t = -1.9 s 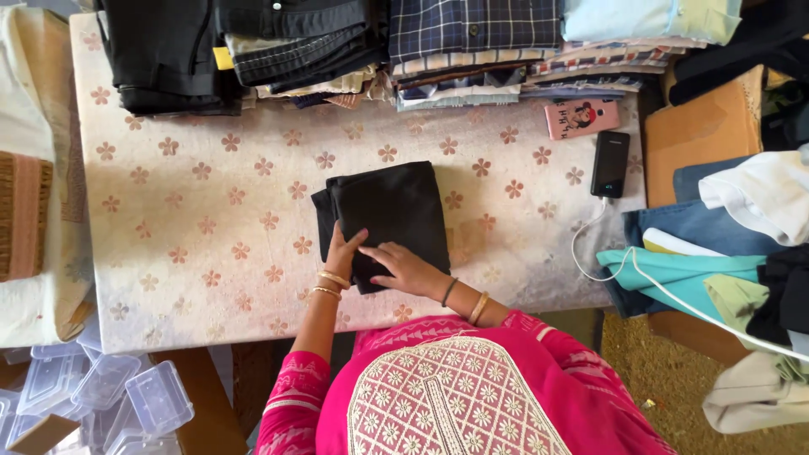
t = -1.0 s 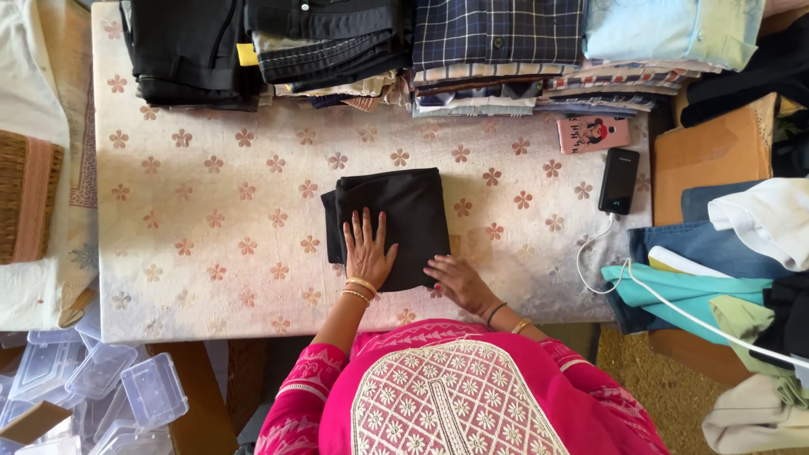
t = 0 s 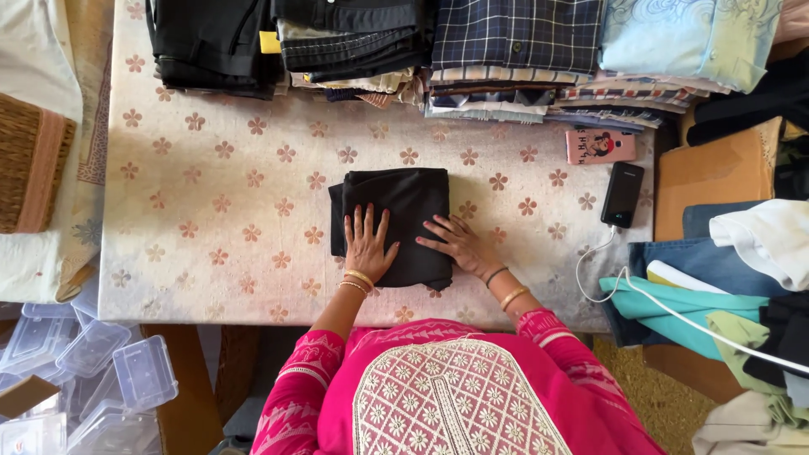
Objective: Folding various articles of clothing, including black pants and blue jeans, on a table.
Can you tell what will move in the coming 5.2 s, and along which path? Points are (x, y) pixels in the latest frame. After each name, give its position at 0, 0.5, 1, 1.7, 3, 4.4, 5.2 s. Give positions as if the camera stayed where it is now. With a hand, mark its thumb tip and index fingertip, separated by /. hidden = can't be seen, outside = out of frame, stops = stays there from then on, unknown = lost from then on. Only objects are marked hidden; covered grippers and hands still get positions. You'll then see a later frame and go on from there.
folded black pants: (393, 229) (385, 242) (417, 233) (419, 238) (420, 239) (426, 242) (455, 234)
left hand: (398, 243)/(384, 208) (338, 225)/(351, 226) (344, 226)/(361, 221) (385, 259)/(358, 231) (434, 263)/(428, 229) (389, 247)/(378, 223) (418, 230)/(391, 209)
right hand: (445, 245)/(416, 238) (419, 231)/(417, 210) (461, 207)/(475, 197) (459, 258)/(468, 226) (451, 179)/(466, 173) (465, 279)/(484, 256) (509, 230)/(525, 219)

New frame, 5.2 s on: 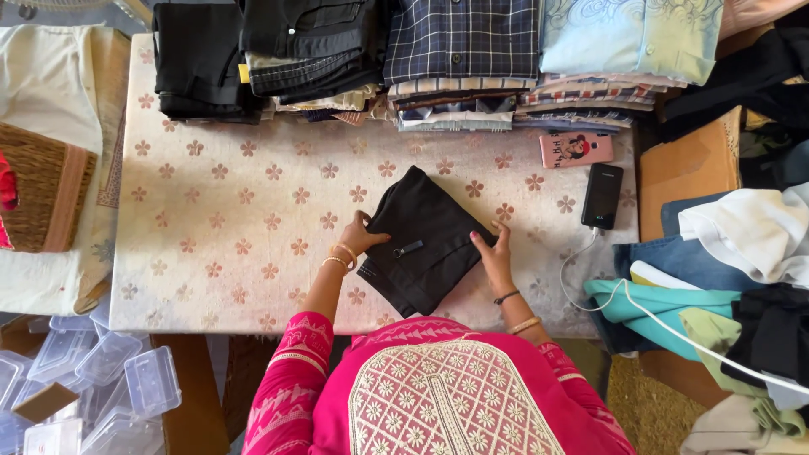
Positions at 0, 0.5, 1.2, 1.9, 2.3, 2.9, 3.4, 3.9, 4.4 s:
folded black pants: (423, 240) (420, 246) (301, 213) (133, 21) (151, 26) (174, 17) stops
white garment: (748, 235) (748, 235) (748, 235) (748, 235) (748, 235) (748, 235) (748, 235) (748, 235) (710, 187)
left hand: (390, 238)/(367, 220) (391, 242)/(375, 232) (284, 226)/(279, 223) (134, 51)/(124, 54) (158, 64)/(145, 61) (237, 166)/(222, 162) (349, 259)/(352, 234) unknown
right hand: (474, 234)/(492, 222) (440, 271)/(461, 244) (344, 225)/(360, 188) (189, 45)/outside (200, 89)/(177, 49) (349, 228)/(341, 209) (396, 234)/(394, 216) (513, 196)/(519, 184) (679, 161)/(694, 151)

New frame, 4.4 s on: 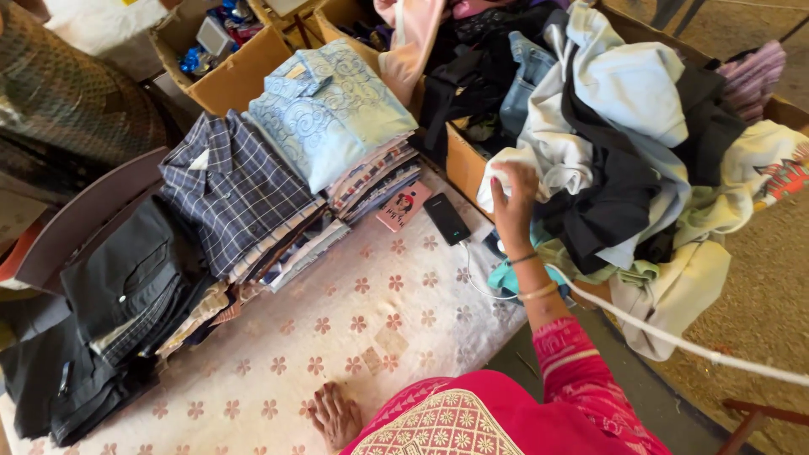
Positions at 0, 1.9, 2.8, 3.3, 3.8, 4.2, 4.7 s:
faded blue jeans: (527, 78) (527, 78) (527, 78) (527, 78) (527, 78) (533, 46) (551, 37)
white garment: (537, 164) (514, 156) (492, 183) (579, 128) (510, 116) stops
left hand: (352, 433)/(332, 413) (353, 436)/(335, 412) (346, 404)/(327, 382) unknown
right hand: (492, 180)/(493, 169) (523, 115)/(542, 83) (501, 195)/(511, 189) (630, 78)/(696, 68) (500, 70)/(518, 71) (500, 73)/(549, 50) (547, 56)/(557, 56)

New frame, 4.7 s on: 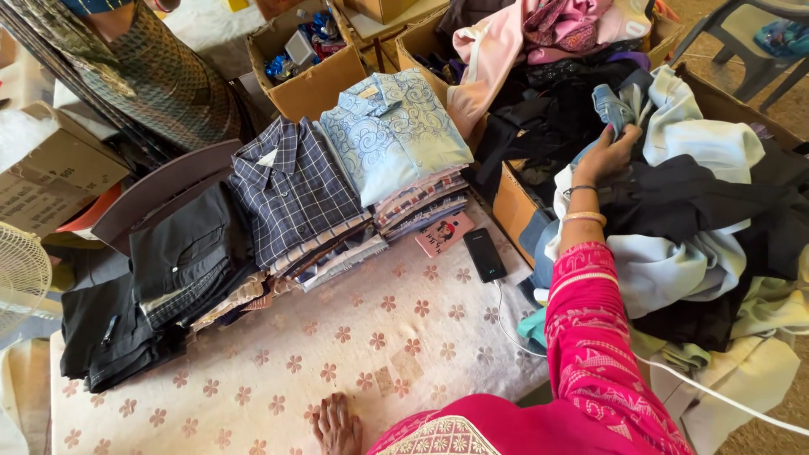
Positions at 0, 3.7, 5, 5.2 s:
faded blue jeans: (616, 111) (254, 435) (329, 398) (332, 395)
left hand: (357, 412)/(340, 389) outside outside outside
right hand: (609, 126)/(620, 127) (413, 371)/(405, 338) (492, 321)/(505, 334) (488, 322)/(503, 332)

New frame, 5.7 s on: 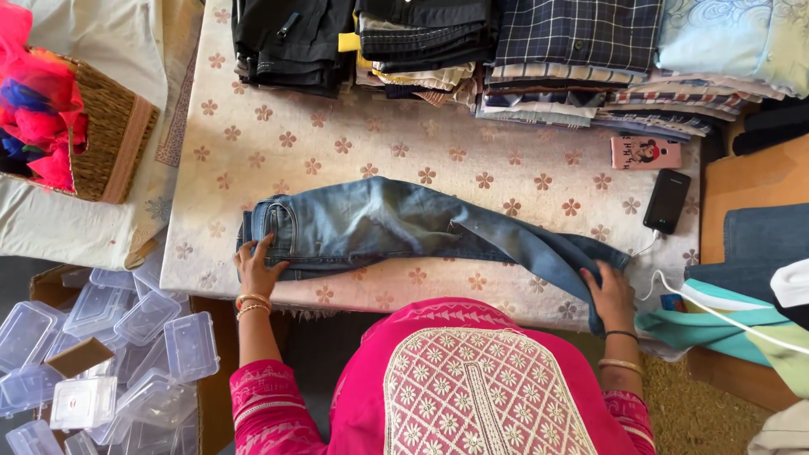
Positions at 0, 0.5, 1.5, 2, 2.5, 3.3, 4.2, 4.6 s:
faded blue jeans: (420, 227) (405, 218) (432, 251) (440, 257) (414, 210) (431, 202) (431, 202) (416, 208)
black power bank: (666, 201) (666, 201) (666, 201) (666, 201) (666, 201) (686, 198) (689, 197) (676, 202)
left hand: (287, 265)/(270, 234) (237, 171)/(233, 165) (268, 261)/(266, 276) (286, 244)/(265, 222) (196, 142)/(194, 135) (299, 232)/(289, 213) (307, 236)/(299, 220) (353, 243)/(341, 215)
right hand: (584, 268)/(599, 256) (567, 277)/(565, 249) (574, 296)/(592, 276) (628, 313)/(638, 322) (694, 305)/(718, 302) (638, 214)/(697, 211) (648, 211)/(694, 189) (540, 262)/(560, 235)

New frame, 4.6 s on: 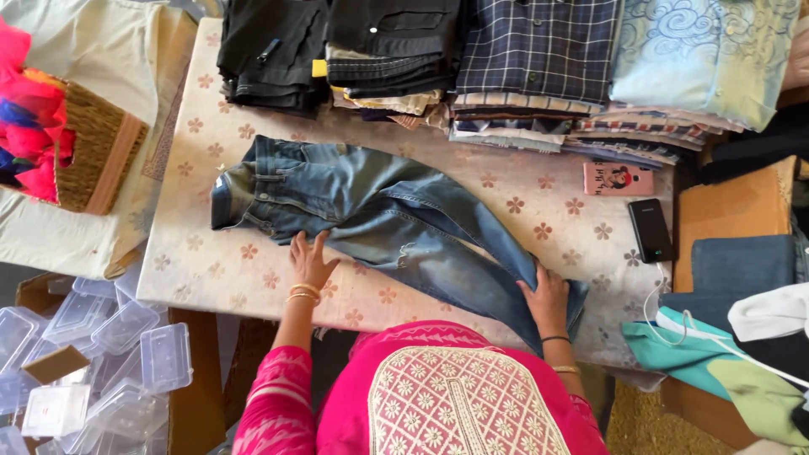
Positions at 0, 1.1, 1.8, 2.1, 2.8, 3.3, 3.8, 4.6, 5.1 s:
faded blue jeans: (398, 227) (411, 236) (402, 256) (397, 260) (394, 264) (401, 227) (403, 220) (406, 228) (407, 233)
left hand: (338, 260)/(326, 233) (269, 268)/(249, 258) (281, 216)/(250, 206) (274, 211)/(249, 204) (270, 190)/(267, 163) (258, 137)/(246, 122) (343, 256)/(328, 228) (245, 274)/(238, 277) (235, 269)/(228, 255)
right hand: (519, 283)/(539, 256) (579, 278)/(584, 296) (544, 265)/(559, 239) (565, 258)/(565, 255) (559, 268)/(569, 260) (596, 189)/(605, 179) (536, 252)/(551, 232) (558, 334)/(575, 324) (578, 320)/(595, 320)

